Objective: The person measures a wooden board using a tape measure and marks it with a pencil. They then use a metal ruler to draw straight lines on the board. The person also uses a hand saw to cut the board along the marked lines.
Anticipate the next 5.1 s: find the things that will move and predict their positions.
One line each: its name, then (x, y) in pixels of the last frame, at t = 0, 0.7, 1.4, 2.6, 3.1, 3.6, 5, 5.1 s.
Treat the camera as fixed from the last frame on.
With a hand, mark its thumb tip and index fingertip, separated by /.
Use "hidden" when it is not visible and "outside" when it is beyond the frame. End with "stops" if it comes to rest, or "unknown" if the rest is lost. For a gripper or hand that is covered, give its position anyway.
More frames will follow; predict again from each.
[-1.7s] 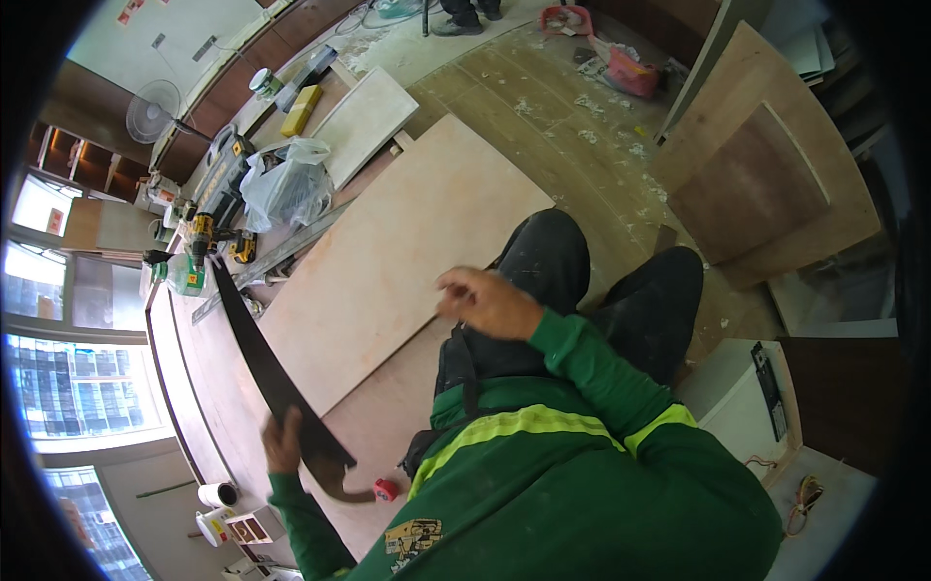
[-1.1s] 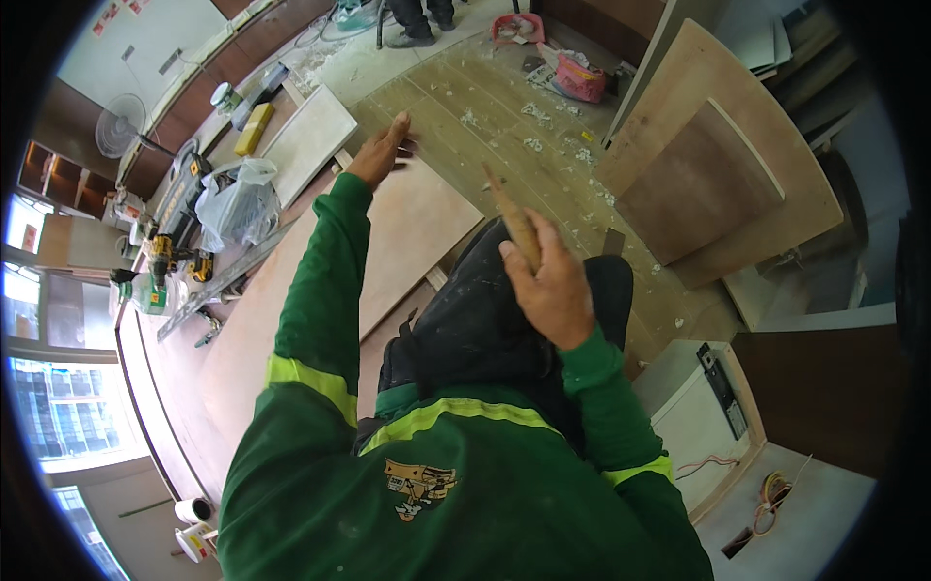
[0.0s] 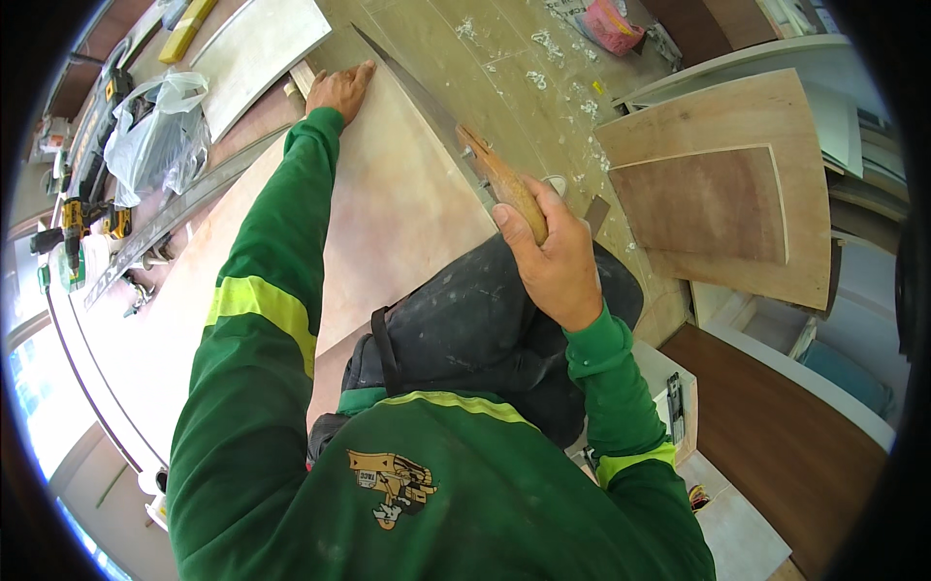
hand saw with wooden handle: (458, 138) (450, 160) (454, 177) (449, 180) (423, 132) (474, 190) (380, 87) (380, 84)
left hand: (370, 66)/(364, 70) (366, 86)/(361, 92) (360, 90)/(368, 79) (364, 92)/(369, 81) (372, 85)/(363, 86) (369, 86)/(361, 87) stops
right hand: (503, 212)/(524, 181) (496, 240)/(514, 208) (495, 258)/(514, 220) (495, 258)/(513, 219) (452, 186)/(470, 156) (525, 284)/(541, 239) (407, 116)/(404, 80) (406, 115)/(403, 79)

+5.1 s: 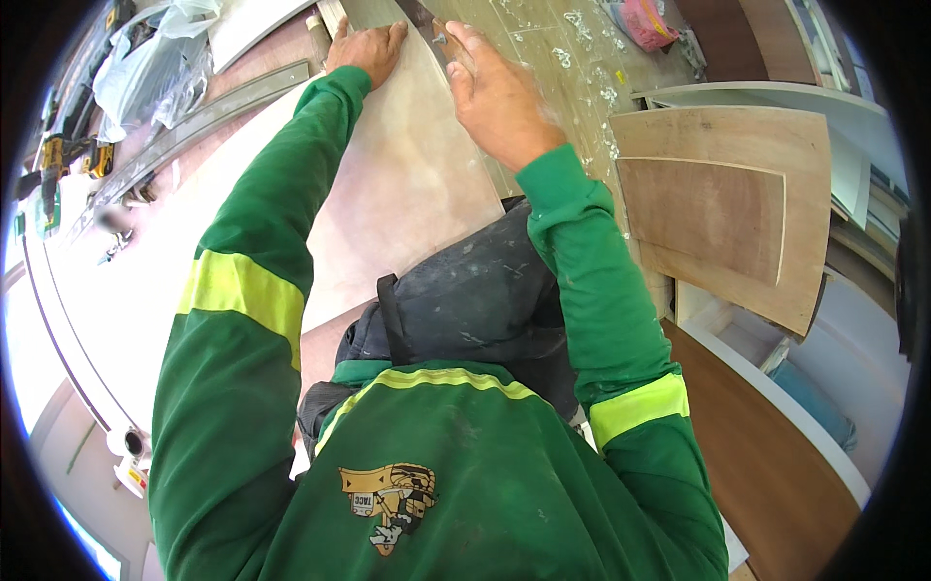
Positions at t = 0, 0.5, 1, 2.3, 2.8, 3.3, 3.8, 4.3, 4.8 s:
hand saw with wooden handle: (432, 29) (426, 26) (509, 164) (505, 139) (432, 43) (428, 37) (482, 109) (515, 158) (462, 85)
right hand: (456, 68)/(457, 30) (444, 83)/(448, 42) (554, 273)/(567, 210) (558, 235)/(561, 169) (463, 101)/(465, 57) (459, 80)/(460, 39) (534, 193)/(533, 136) (571, 266)/(575, 200) (509, 163)/(510, 101)

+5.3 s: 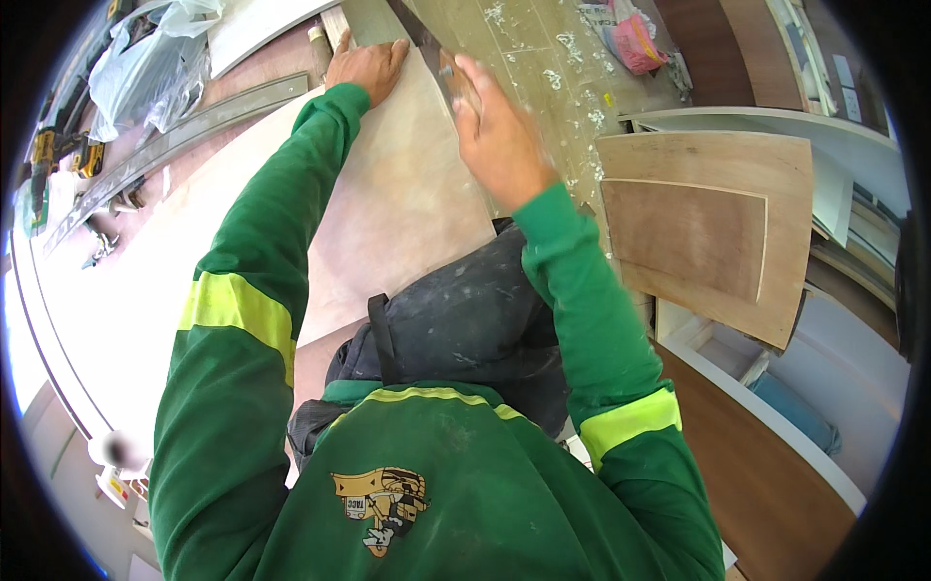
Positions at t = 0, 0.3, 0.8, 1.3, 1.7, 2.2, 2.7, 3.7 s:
hand saw with wooden handle: (435, 55) (513, 184) (501, 169) (449, 85) (438, 71) (489, 142) (441, 45) (625, 219)
left hand: (403, 42)/(394, 50) (405, 46)/(397, 49) (405, 44)/(395, 51) (406, 40)/(399, 41) (403, 43)/(396, 47) (400, 47)/(392, 58) (396, 44)/(394, 48) (475, 208)/(477, 189)
right hand: (466, 108)/(469, 69) (567, 290)/(574, 225) (551, 270)/(554, 207) (488, 152)/(490, 97) (470, 114)/(468, 67) (541, 223)/(541, 159) (471, 103)/(486, 52) (608, 273)/(618, 246)

